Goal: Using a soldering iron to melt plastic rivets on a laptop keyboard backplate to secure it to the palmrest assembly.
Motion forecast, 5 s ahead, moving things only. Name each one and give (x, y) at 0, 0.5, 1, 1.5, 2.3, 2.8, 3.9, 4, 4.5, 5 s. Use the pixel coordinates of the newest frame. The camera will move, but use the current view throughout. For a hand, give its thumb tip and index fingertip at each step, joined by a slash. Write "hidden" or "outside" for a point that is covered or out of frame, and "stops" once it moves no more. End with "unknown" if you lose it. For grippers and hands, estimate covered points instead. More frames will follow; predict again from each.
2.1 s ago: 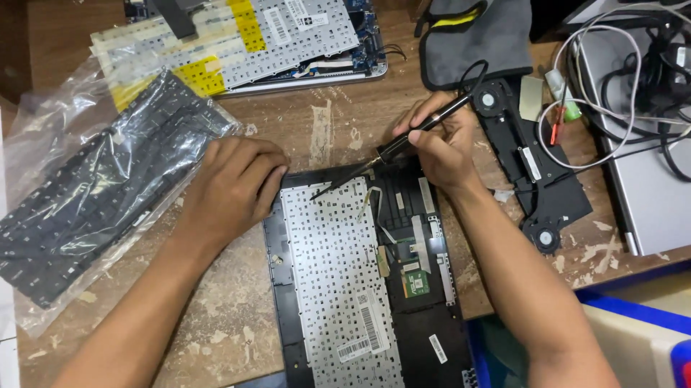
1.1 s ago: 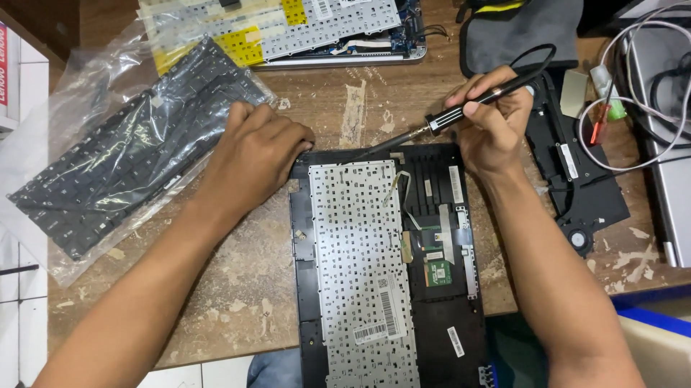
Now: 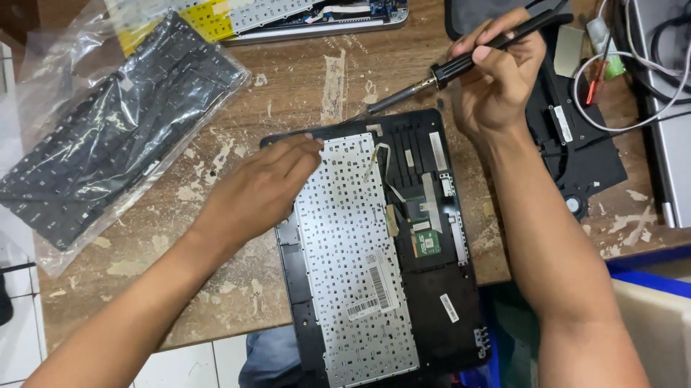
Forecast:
black soldering iron: (447, 71) (422, 82) (380, 128) (348, 161) (372, 146) (430, 151) (425, 150) (409, 139) (399, 127) (396, 123)
black laptop palmrest with silver keyboard backplate: (374, 253) (343, 221) (338, 202) (349, 207) (338, 209) (340, 205) (296, 210) (286, 208) stops
left hand: (283, 171)/(313, 161) (221, 208)/(231, 190) (226, 266)/(239, 246) (221, 290)/(239, 269) (266, 273)/(281, 264) (268, 256)/(291, 244) (301, 246)/(308, 229) (292, 243)/(299, 226) (291, 244)/(302, 236) (291, 249)/(305, 232)
right hand: (476, 49)/(484, 40) (454, 61)/(455, 56) (410, 114)/(416, 113) (370, 146)/(375, 150) (398, 127)/(400, 128) (460, 133)/(464, 137) (455, 135)/(457, 139) (438, 119)/(442, 120) (421, 101)/(427, 102) (418, 94)/(422, 95)

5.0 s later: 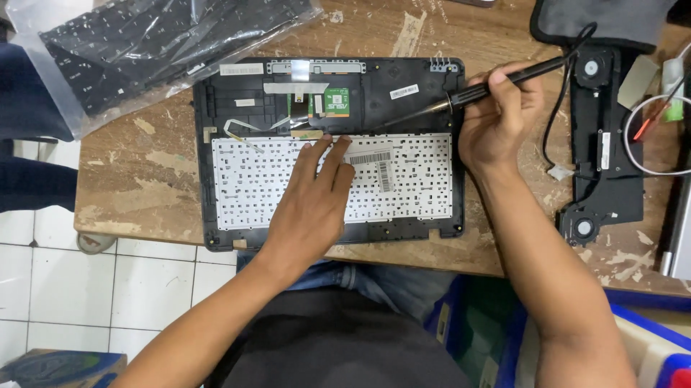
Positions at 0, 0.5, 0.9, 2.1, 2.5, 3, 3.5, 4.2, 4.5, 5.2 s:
black soldering iron: (462, 97) (459, 98) (453, 101) (457, 112) (458, 110) (460, 111) (459, 105) stops
left hand: (329, 185)/(345, 174) (324, 182)/(343, 172) (325, 183)/(342, 177) (341, 130)/(349, 126) (340, 123)/(347, 122) (340, 128)/(342, 128) stops
right hand: (495, 74)/(497, 77) (492, 72)/(495, 77) (485, 77)/(489, 81) (490, 88)/(492, 88) (492, 87)/(496, 89) (497, 87)/(503, 88) (495, 84)/(500, 88) stops

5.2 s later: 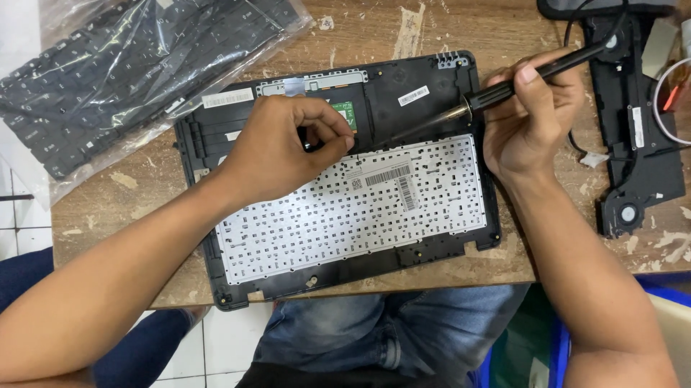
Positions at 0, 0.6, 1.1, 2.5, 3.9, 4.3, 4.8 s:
black soldering iron: (482, 100) (478, 101) (471, 112) (472, 112) (473, 107) (487, 94) (497, 112)
left hand: (351, 142)/(351, 144) (347, 137)/(349, 140) (339, 138)/(341, 141) (318, 187)/(354, 171) (316, 183)/(348, 172) (304, 181)/(297, 197) (306, 184)/(309, 190)
right hand: (520, 72)/(525, 77) (519, 73)/(523, 75) (511, 83)/(520, 78) (512, 84)/(519, 80) (515, 81)/(522, 79) (534, 78)/(544, 70) (543, 97)/(561, 80)

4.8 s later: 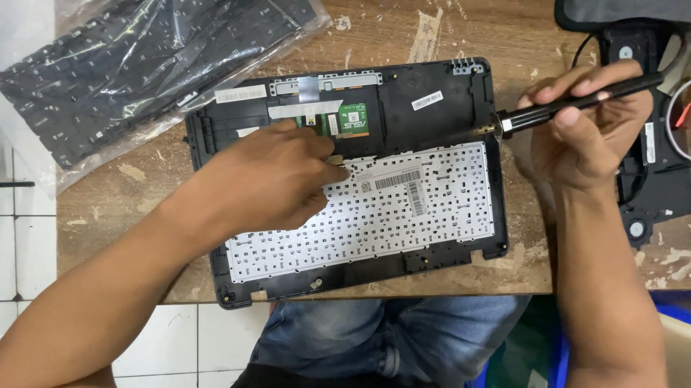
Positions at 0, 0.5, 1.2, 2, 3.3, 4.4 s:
black soldering iron: (512, 122) (494, 129) (483, 131) (480, 128) (484, 125) (484, 149)
left hand: (316, 185)/(319, 191) (314, 185)/(342, 178) (311, 182)/(342, 177) (315, 184)/(347, 175) (315, 183)/(341, 176) (321, 183)/(341, 177)
right hand: (560, 109)/(579, 93) (538, 131)/(563, 115) (525, 130)/(547, 117) (517, 124)/(539, 112) (519, 122)/(539, 109) (528, 138)/(548, 134)

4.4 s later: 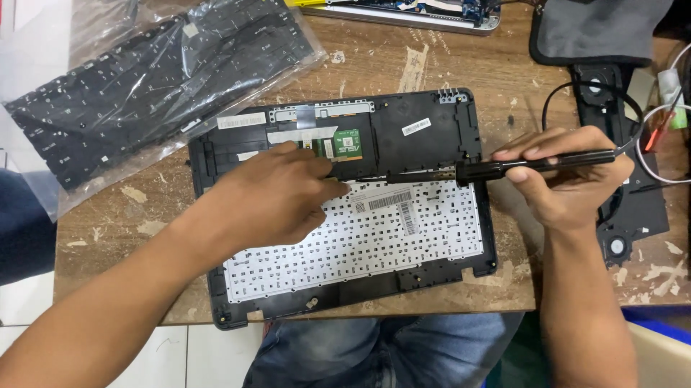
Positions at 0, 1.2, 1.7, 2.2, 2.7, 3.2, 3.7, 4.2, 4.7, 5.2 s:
right hand: (509, 162)/(527, 159) (511, 152)/(530, 148) (514, 150)/(531, 146) (511, 153)/(527, 146) (514, 151)/(532, 147) (512, 150)/(526, 146) (506, 149)/(522, 146) (510, 148)/(525, 144) (511, 147)/(522, 144) (507, 145)/(519, 144)

